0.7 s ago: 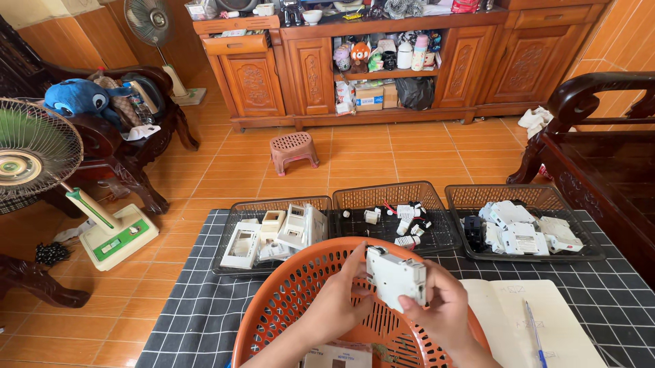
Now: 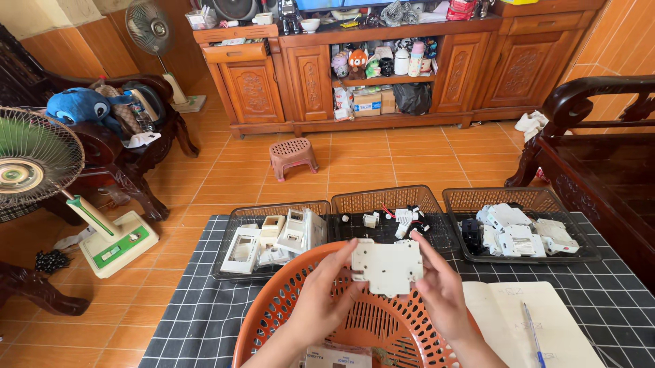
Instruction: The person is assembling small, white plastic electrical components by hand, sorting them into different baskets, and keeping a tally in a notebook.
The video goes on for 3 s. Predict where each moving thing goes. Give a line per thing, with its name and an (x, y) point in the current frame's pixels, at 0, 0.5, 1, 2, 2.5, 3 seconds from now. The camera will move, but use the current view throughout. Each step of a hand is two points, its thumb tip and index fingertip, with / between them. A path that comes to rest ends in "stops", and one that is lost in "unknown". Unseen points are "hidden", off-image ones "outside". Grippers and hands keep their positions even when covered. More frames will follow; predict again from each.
white plastic circuit breaker: (387, 267) (376, 267) (372, 270) (373, 265) (386, 276) (400, 283)
left hand: (361, 285)/(355, 242) (349, 279)/(344, 230) (346, 290)/(348, 246) (347, 280)/(340, 233) (359, 287)/(359, 246) (384, 318)/(375, 275)
right hand: (413, 281)/(417, 235) (396, 291)/(408, 246) (392, 289)/(405, 240) (396, 286)/(409, 239) (408, 302)/(419, 259) (433, 288)/(418, 258)

